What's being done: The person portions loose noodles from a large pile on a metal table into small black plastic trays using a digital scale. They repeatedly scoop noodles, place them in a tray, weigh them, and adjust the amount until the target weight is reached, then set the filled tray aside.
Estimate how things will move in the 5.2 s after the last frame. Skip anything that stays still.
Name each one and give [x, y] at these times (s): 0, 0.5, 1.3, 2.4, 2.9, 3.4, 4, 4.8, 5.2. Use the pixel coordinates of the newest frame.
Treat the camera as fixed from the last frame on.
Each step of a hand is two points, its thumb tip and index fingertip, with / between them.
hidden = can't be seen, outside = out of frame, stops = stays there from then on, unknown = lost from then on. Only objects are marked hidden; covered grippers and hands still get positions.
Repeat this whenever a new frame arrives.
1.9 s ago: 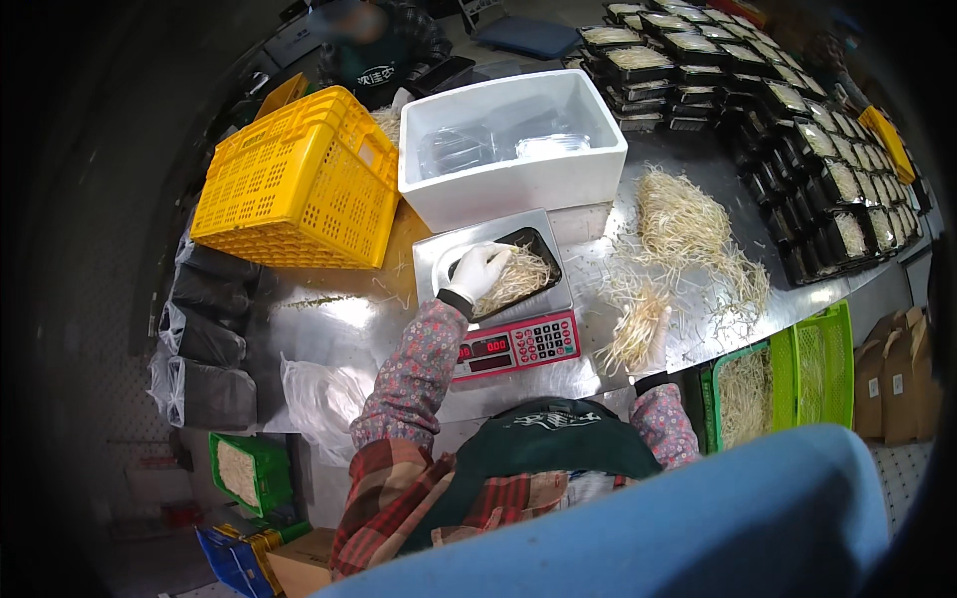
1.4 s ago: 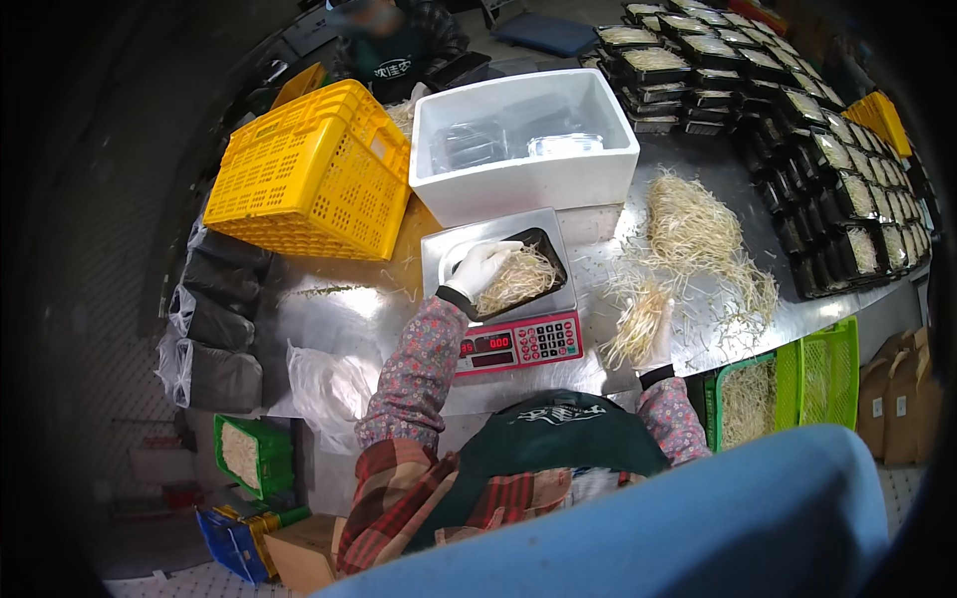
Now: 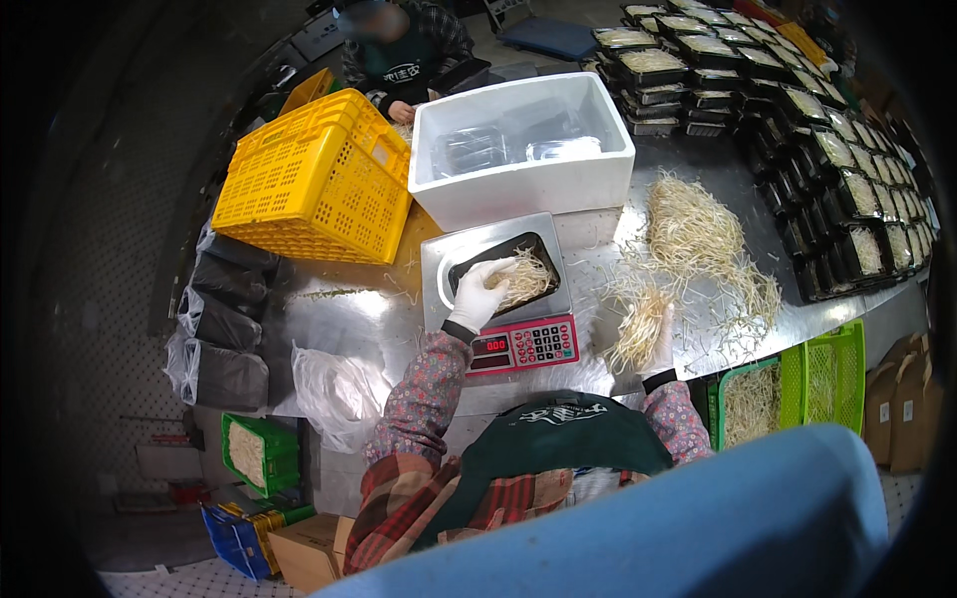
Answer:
bunch of pale noodles: [639, 327] [635, 329] [582, 233] [525, 273] [522, 275] [502, 274] stops
left hand: [506, 281]/[512, 263] [523, 261]/[520, 254] [437, 281]/[436, 263] [529, 301]/[506, 252] [522, 296]/[499, 251] [497, 323]/[444, 273] [504, 281]/[497, 245] [539, 314]/[530, 274] [592, 342]/[584, 316]
right hand: [671, 307]/[642, 299] [666, 305]/[637, 300] [568, 238]/[563, 223] [557, 275]/[548, 247] [557, 229]/[555, 224] [528, 253]/[523, 220] [495, 270]/[502, 256] [673, 226]/[694, 184] [663, 222]/[669, 208]

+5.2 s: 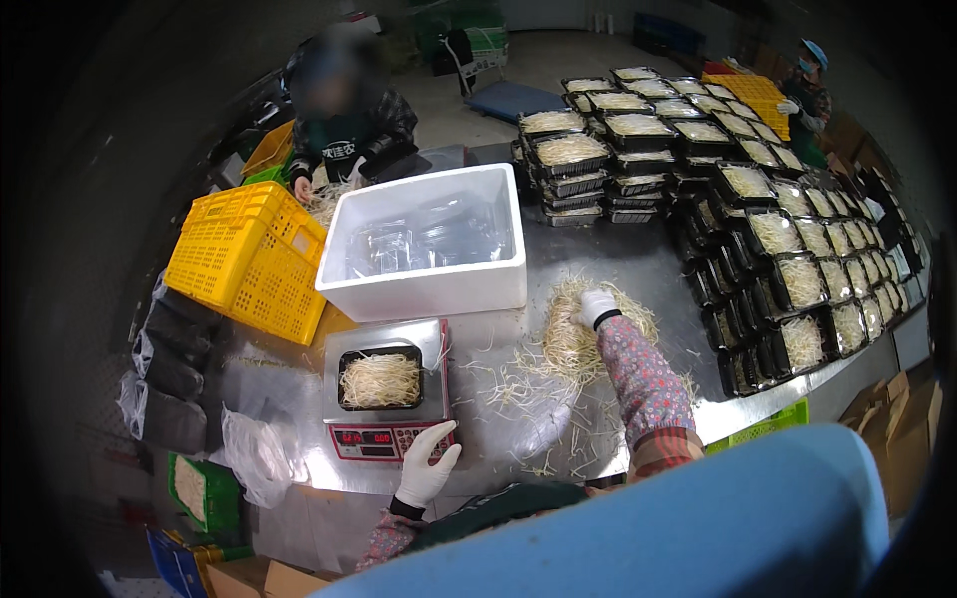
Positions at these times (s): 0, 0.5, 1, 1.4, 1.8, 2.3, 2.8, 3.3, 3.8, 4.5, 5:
loose handful of pale noodles: [595, 292] [643, 259] [537, 379] [537, 407] [538, 400] [543, 416] [546, 428] [542, 426] [539, 395] [548, 406] [527, 415]
left hand: [458, 449]/[452, 425] [476, 449]/[476, 431] [490, 433]/[488, 408] [515, 442]/[519, 412] [512, 471]/[526, 446] [502, 468]/[512, 441] [505, 461]/[509, 451] [508, 468]/[510, 430] [512, 417]/[515, 372] [515, 421]/[517, 413] [513, 402]/[496, 357]
right hand: [574, 318]/[582, 303] [642, 265]/[647, 256] [547, 389]/[552, 361] [571, 407]/[566, 395] [575, 402]/[567, 376] [580, 445]/[583, 415] [575, 462]/[572, 452] [569, 465]/[572, 421] [560, 415]/[563, 360] [588, 414]/[585, 392] [595, 403]/[602, 381]

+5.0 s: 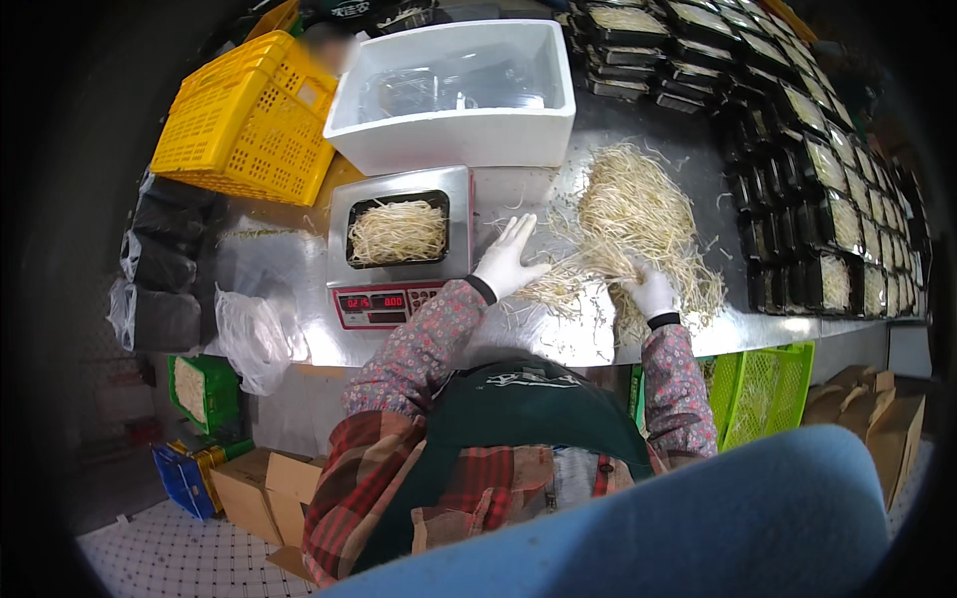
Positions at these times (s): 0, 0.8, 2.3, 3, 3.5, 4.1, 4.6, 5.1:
loose handful of pale noodles: [556, 284] [550, 275] [536, 295] stops
small bunch of pale noodles: hidden hidden [592, 262] [439, 183] [398, 224] [406, 230] stops
left hand: [543, 267]/[529, 215] [530, 296]/[529, 249] [520, 343]/[528, 321] [343, 206]/[348, 183] [397, 231]/[394, 206] [333, 198]/[318, 172] [419, 239]/[413, 201] [393, 261]/[356, 202]
right hand: [625, 284]/[634, 262] [573, 298]/[575, 259] [602, 254]/[590, 247] [459, 204]/[457, 188] [405, 245]/[403, 207] [530, 232]/[535, 192] [482, 211]/[493, 206] [440, 213]/[448, 180]

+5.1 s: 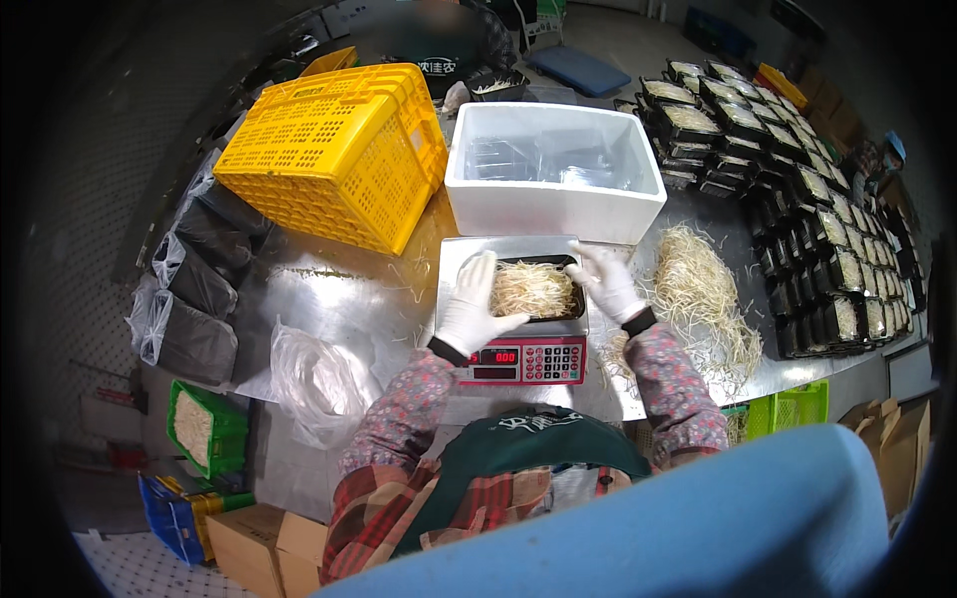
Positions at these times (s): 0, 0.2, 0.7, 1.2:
left hand: [519, 316]/[490, 254] [547, 312]/[537, 265] [547, 294]/[533, 260] [549, 294]/[543, 268]
right hand: [570, 274]/[576, 246] [528, 280]/[538, 262] [567, 187]/[572, 179] [602, 186]/[602, 180]

